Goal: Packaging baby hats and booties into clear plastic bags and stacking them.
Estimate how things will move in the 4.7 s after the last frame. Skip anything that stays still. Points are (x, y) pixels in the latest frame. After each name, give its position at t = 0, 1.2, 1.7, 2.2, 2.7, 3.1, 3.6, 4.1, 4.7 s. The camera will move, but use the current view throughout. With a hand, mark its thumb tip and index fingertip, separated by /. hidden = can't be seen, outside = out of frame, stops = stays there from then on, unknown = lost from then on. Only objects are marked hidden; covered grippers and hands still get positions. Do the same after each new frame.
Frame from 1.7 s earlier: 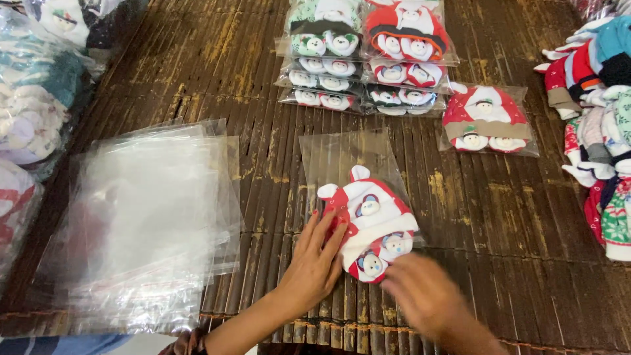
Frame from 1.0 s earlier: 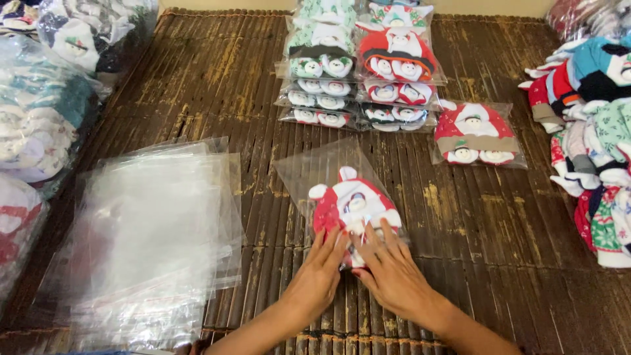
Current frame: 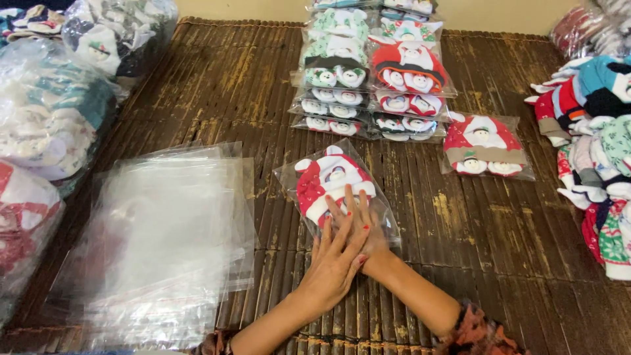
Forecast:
red and white baby hat with booties set: (334, 189) (338, 194) (341, 194) (344, 190) (345, 195) (337, 189) (444, 174) (486, 129) (491, 124)
clear plastic bag: (338, 199) (346, 212) (347, 211) (347, 191) (345, 195) (337, 189) (443, 175) (485, 129) (492, 125)
left hand: (363, 258)/(368, 228) (304, 243)/(302, 241) (312, 238)/(310, 239) (300, 229)/(302, 227) (300, 212)/(300, 228) (301, 213)/(290, 208) (385, 200)/(388, 186) (440, 153)/(446, 149) (453, 172)/(449, 148)
right hand: (325, 237)/(326, 201) (400, 212)/(398, 216) (393, 208)/(393, 213) (401, 211)/(397, 214) (396, 205)/(393, 211) (379, 195)/(382, 182) (485, 196)/(485, 178) (525, 155)/(521, 144) (584, 246)/(567, 224)

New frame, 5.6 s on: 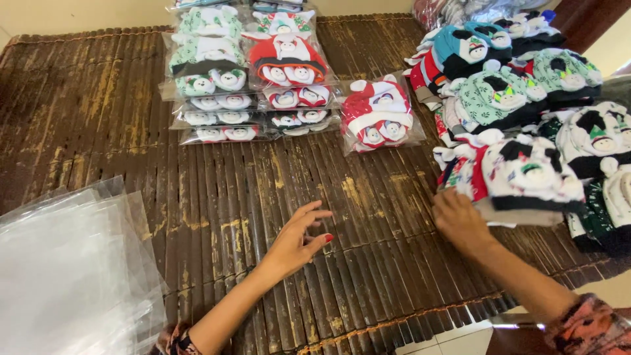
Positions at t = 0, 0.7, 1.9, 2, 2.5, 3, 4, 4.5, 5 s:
white baby hat with black brim: (532, 176) (482, 189) (463, 128) (445, 112) (298, 251) (302, 248) (303, 235) (292, 240) (303, 229)
white bootie with black cuff: (525, 166) (470, 181) hidden hidden (283, 251) (282, 253) (283, 238) (288, 219) (325, 199)
white bootie with black cuff: (563, 176) (510, 188) hidden hidden (314, 249) (318, 243) (347, 192) (347, 202) (347, 202)
stack of baby hats: (511, 182) (447, 197) stops
left hand: (329, 236)/(331, 213) (323, 245)/(326, 221) (316, 237)/(320, 217) (305, 227)/(310, 212) (268, 226)/(258, 212) (284, 249)/(276, 208) (266, 225)/(258, 205) (275, 232)/(273, 223) (293, 254)/(295, 242)
right hand: (443, 207)/(442, 205) (405, 269)/(377, 255) (477, 124)/(481, 114) (464, 127)/(472, 90) (317, 244)/(300, 226) (321, 223)/(319, 219) (334, 208)/(321, 205) (313, 223)/(306, 218) (344, 188)/(336, 193)

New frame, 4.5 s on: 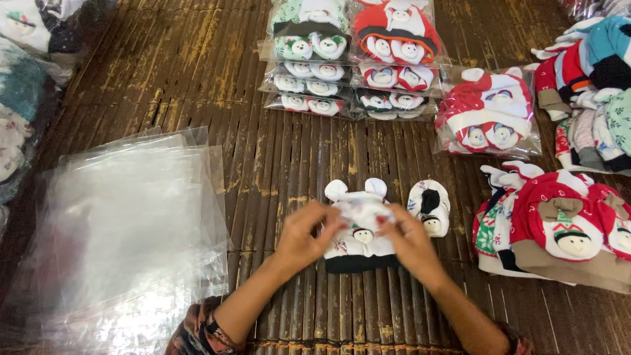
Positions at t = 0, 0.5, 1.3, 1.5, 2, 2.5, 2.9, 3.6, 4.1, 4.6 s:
white baby hat with black brim: (361, 235) (373, 226) (377, 212) (379, 210) (375, 216) (375, 215) (378, 215) (375, 216) (378, 215) (368, 203)
white bootie with black cuff: (361, 212) (401, 198) (368, 259) (364, 257) (361, 260) (353, 259) (350, 262) (370, 267) stops
white bootie with black cuff: (429, 208) (429, 208) (429, 208) (429, 208) (429, 208) (429, 208) (429, 208) (429, 208) (435, 204) (411, 239)
left hand: (344, 222)/(344, 212) (357, 248)/(362, 237) (362, 233)/(369, 221) (367, 241)/(378, 233) (346, 224)/(346, 201) (352, 227)/(355, 211) (344, 227)/(359, 216) (363, 235)/(367, 232) (378, 250)/(378, 237) (376, 228)/(379, 221)
right hand: (383, 221)/(376, 214) (426, 191)/(414, 195) (379, 267)/(365, 246) (364, 264)/(362, 245) (387, 275)/(382, 257) (362, 271)/(365, 250) (359, 274)/(356, 258) (449, 239)/(443, 220) (441, 217)/(435, 209) (417, 265)/(419, 240)

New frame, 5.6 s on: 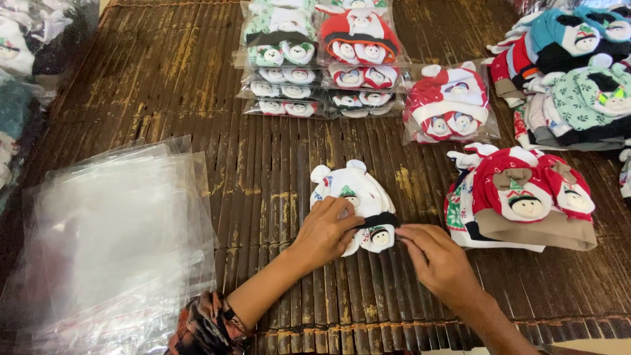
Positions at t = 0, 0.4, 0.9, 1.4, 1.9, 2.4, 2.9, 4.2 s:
left hand: (351, 227)/(360, 220) (354, 231)/(360, 223) (355, 241)/(365, 226) (354, 241)/(365, 225) (335, 223)/(339, 220) (328, 241)/(333, 230) (328, 239)/(330, 233) (335, 237)/(342, 228)
right hand: (407, 246)/(400, 231) (385, 251)/(382, 237) (383, 244)/(381, 230) (385, 228)/(381, 223) (393, 219)/(389, 214) (353, 239)/(354, 230) (359, 241)/(358, 236) (384, 224)/(379, 225)

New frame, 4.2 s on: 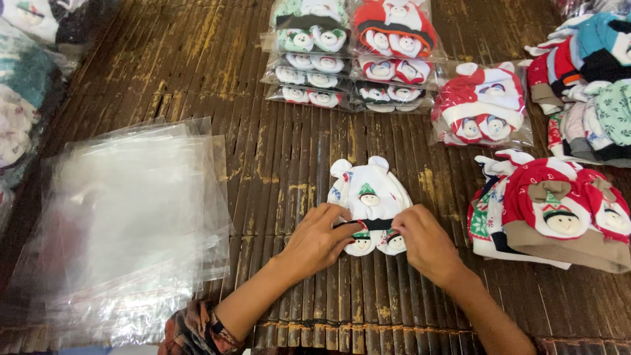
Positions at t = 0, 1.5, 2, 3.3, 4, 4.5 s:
white baby hat with black brim: (369, 196) (367, 200) (371, 199) (364, 198) (398, 251) (393, 238)
white bootie with black cuff: (359, 243) (355, 244) (355, 244) (357, 242) (395, 299) (379, 291)
white bootie with black cuff: (392, 243) (393, 240) hidden (393, 239) (433, 290) (423, 292)
clear plastic bag: hidden (138, 218) (263, 171) (309, 161) (314, 164) (319, 163)
left hand: (350, 236)/(358, 228) (176, 229)/(174, 229) (303, 178)/(299, 182) (325, 181)/(331, 176) (315, 212)/(329, 201) (336, 204)/(336, 199)
right hand: (402, 226)/(396, 227) (411, 219)/(413, 213) (352, 233)/(349, 199) (365, 208)/(385, 205) (412, 248)/(419, 223) (407, 245)/(424, 205)

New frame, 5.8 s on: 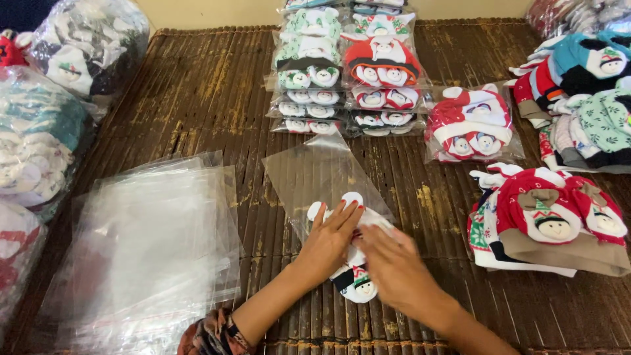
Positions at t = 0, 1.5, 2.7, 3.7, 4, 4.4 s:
white baby hat with black brim: (353, 239) (330, 201) (339, 209) (329, 179) (331, 176) (331, 181)
white bootie with black cuff: (360, 287) (331, 242) (336, 248) (323, 211) stops
white bootie with black cuff: hidden (361, 229) (363, 240) (353, 206) (354, 202) (356, 206)
clear plastic bag: (325, 192) (319, 185) (337, 202) (335, 202) (337, 203) (336, 208)
left hand: (349, 241)/(359, 207) (325, 256)/(317, 217) (335, 249)/(340, 219) (339, 272)/(328, 218) (294, 224)/(294, 228) (295, 233)/(294, 231)
right hand: (368, 262)/(357, 241) (371, 251)/(364, 204) (365, 286)/(358, 270) (337, 274)/(329, 234) (403, 210)/(398, 214) (389, 211)/(386, 216)

